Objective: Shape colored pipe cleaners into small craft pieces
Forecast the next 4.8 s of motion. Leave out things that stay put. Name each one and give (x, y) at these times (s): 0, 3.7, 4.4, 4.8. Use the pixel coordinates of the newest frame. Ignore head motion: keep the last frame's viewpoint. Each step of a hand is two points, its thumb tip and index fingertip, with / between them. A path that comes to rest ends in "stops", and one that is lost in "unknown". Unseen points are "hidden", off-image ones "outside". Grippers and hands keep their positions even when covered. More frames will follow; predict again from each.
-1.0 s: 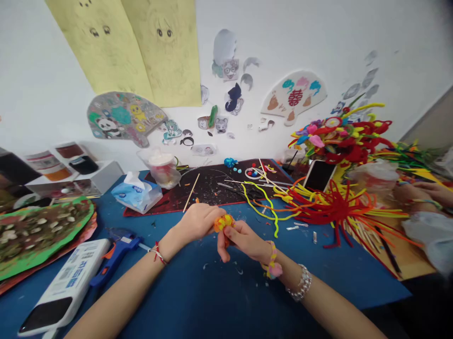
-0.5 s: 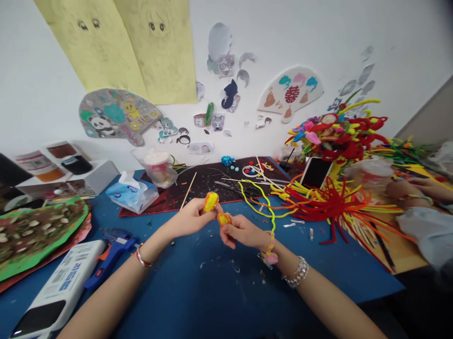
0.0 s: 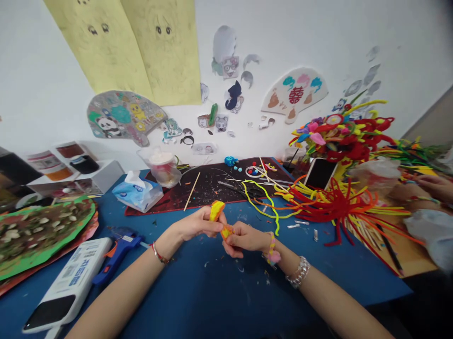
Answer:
yellow and orange coiled pipe cleaner piece: (217, 210) (201, 200) (186, 193) (208, 197)
orange-stemmed pipe cleaner petal: (226, 233) (196, 214) stops
orange pipe cleaner petal with long yellow stem: hidden hidden (225, 214) (222, 222)
yellow pipe cleaner petal: hidden hidden (232, 192) (221, 198)
left hand: (224, 228)/(223, 230) (218, 202)/(208, 211) (196, 196)/(195, 192) (216, 197)/(219, 198)

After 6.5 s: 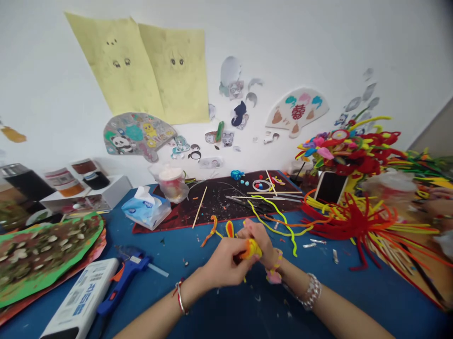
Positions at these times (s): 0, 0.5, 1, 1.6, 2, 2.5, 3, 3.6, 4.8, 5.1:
yellow and orange coiled pipe cleaner piece: (247, 250) (198, 204) (230, 234) (221, 223) (219, 219) (222, 221) (210, 214) (212, 214) (235, 234) (229, 227)
orange pipe cleaner petal with long yellow stem: (230, 231) (230, 231) (230, 231) (230, 231) (230, 231) (230, 231) (230, 231) (232, 222) (239, 236) (241, 240)
yellow pipe cleaner petal: (256, 249) (253, 205) (241, 235) (235, 223) (232, 224) (237, 223) (239, 219) hidden hidden hidden
left hand: (257, 257)/(244, 268) (215, 205)/(218, 209) (238, 241)/(227, 244) (233, 228)/(228, 232) (229, 225)/(224, 229) (234, 231)/(231, 231) (220, 217)/(217, 222) (222, 217)/(222, 215) (247, 251)/(241, 256) (238, 242)/(233, 245)
right hand: (247, 221)/(255, 242) (261, 206)/(250, 213) (239, 217)/(235, 223) (242, 220)/(236, 219) (238, 223)/(240, 229) (245, 214)/(248, 223) (249, 211)/(247, 210) (237, 225)/(238, 230) unknown

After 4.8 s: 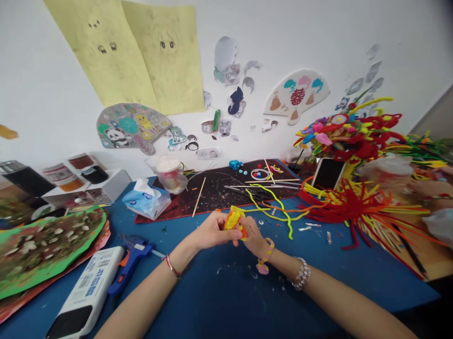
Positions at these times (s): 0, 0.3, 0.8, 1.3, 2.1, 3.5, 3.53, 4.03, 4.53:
yellow and orange coiled pipe cleaner piece: (231, 219) (226, 214) (216, 207) (226, 221) (220, 223) (224, 211) (224, 211) (227, 213) (226, 214)
orange pipe cleaner petal with long yellow stem: (234, 221) (236, 225) (222, 217) (221, 228) (224, 232) (220, 225) (220, 225) (227, 230) (228, 225)
left hand: (243, 234)/(238, 239) (235, 226)/(230, 230) (223, 213)/(226, 211) (226, 221)/(229, 214) (225, 240)/(223, 238) (235, 221)/(229, 222) (234, 221)/(227, 223) (234, 224)/(229, 222) (236, 230)/(235, 223)

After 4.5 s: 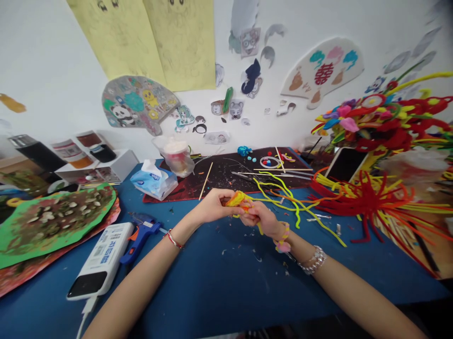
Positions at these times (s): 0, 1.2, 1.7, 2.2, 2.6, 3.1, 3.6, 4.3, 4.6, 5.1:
yellow and orange coiled pipe cleaner piece: (236, 199) (238, 202) (238, 202) (237, 196) (229, 196) (232, 194) (231, 189) (214, 181) (213, 181) (222, 187)
orange pipe cleaner petal with long yellow stem: (247, 207) (249, 210) (250, 210) (246, 207) (244, 202) (243, 200) (244, 194) (232, 195) (227, 202) (233, 207)
left hand: (245, 215)/(244, 208) (247, 211)/(234, 211) (246, 210)/(234, 212) (236, 202)/(230, 206) (239, 205)/(234, 208) (241, 200)/(240, 208) (245, 197)/(237, 211) (228, 183)/(215, 194) (226, 185)/(214, 193) (235, 190)/(226, 202)
right hand: (247, 210)/(257, 218) (250, 211)/(256, 219) (250, 211)/(256, 219) (244, 202)/(247, 212) (243, 202)/(240, 198) (248, 199)/(236, 192) (243, 200)/(242, 210) (239, 203)/(239, 201) (234, 212)/(233, 208) (233, 212)/(233, 218)

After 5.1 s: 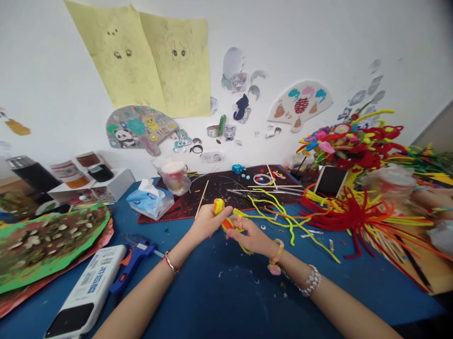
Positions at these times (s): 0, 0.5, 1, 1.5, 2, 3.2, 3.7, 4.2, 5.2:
yellow and orange coiled pipe cleaner piece: (218, 205) (223, 211) (228, 208) (230, 212) (224, 213) (226, 227) (227, 216) (229, 216) (216, 202)
orange pipe cleaner petal with long yellow stem: (229, 225) (232, 235) (233, 227) (239, 227) (236, 215) (238, 247) (244, 224) (242, 225) (234, 223)
left hand: (230, 208)/(222, 220) (238, 215)/(232, 229) (234, 213)/(233, 218) (239, 217)/(233, 221) (236, 223)/(229, 226) (230, 242)/(227, 247) (238, 222)/(238, 220) (239, 229)/(231, 229) (230, 218)/(227, 213)
right hand: (229, 230)/(229, 237) (230, 233)/(231, 243) (237, 215)/(232, 222) (240, 221)/(239, 229) (237, 225)/(237, 231) (245, 257)/(236, 268) (247, 224)/(248, 237) (239, 230)/(250, 240) (238, 229)/(237, 229)

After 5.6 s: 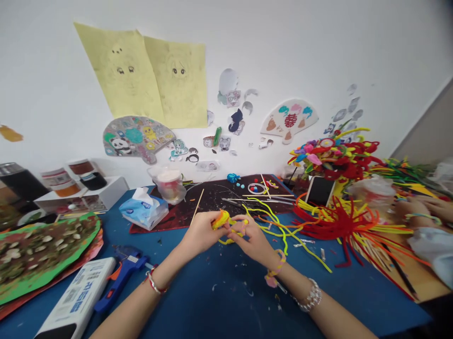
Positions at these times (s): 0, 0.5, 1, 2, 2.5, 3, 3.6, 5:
yellow and orange coiled pipe cleaner piece: (221, 219) (215, 213) (212, 212) hidden hidden hidden hidden hidden
orange-stemmed pipe cleaner petal: (213, 232) (213, 232) (213, 232) (213, 232) (213, 232) (216, 230) (223, 209) (230, 232)
orange pipe cleaner petal with long yellow stem: (233, 224) (231, 222) (229, 223) (232, 233) (239, 211) (243, 210) stops
left hand: (228, 232)/(227, 231) (226, 221)/(222, 221) (221, 220)/(220, 216) (231, 234)/(229, 244) (212, 221)/(212, 217) (214, 232)/(208, 235) (222, 217)/(220, 214) (231, 229)/(230, 230)
right hand: (231, 236)/(227, 236) (237, 225)/(235, 227) (236, 226)/(234, 233) (232, 233)/(230, 232) (250, 213)/(246, 213) (236, 230)/(233, 228) (237, 226)/(234, 219) (242, 220)/(237, 217)

